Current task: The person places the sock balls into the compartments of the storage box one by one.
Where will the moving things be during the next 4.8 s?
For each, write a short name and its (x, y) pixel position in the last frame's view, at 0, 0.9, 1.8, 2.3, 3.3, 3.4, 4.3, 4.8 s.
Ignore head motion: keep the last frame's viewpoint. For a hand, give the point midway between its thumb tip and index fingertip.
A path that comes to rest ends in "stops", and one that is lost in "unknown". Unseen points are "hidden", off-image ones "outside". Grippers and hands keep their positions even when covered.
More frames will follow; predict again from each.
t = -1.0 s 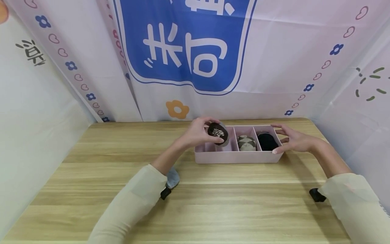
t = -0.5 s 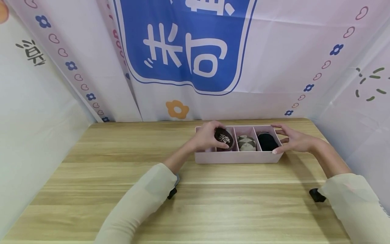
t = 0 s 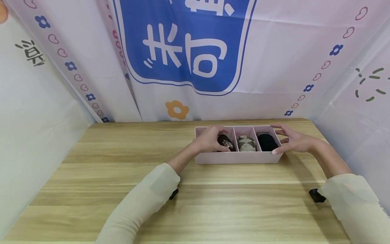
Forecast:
light blue sock ball: (169, 178) (169, 178) (169, 178) (169, 178) (168, 175) (168, 174) (182, 149) (201, 137)
left hand: (224, 141) (214, 138) (184, 148) (174, 159) (169, 172) (168, 172) (181, 149) (198, 136)

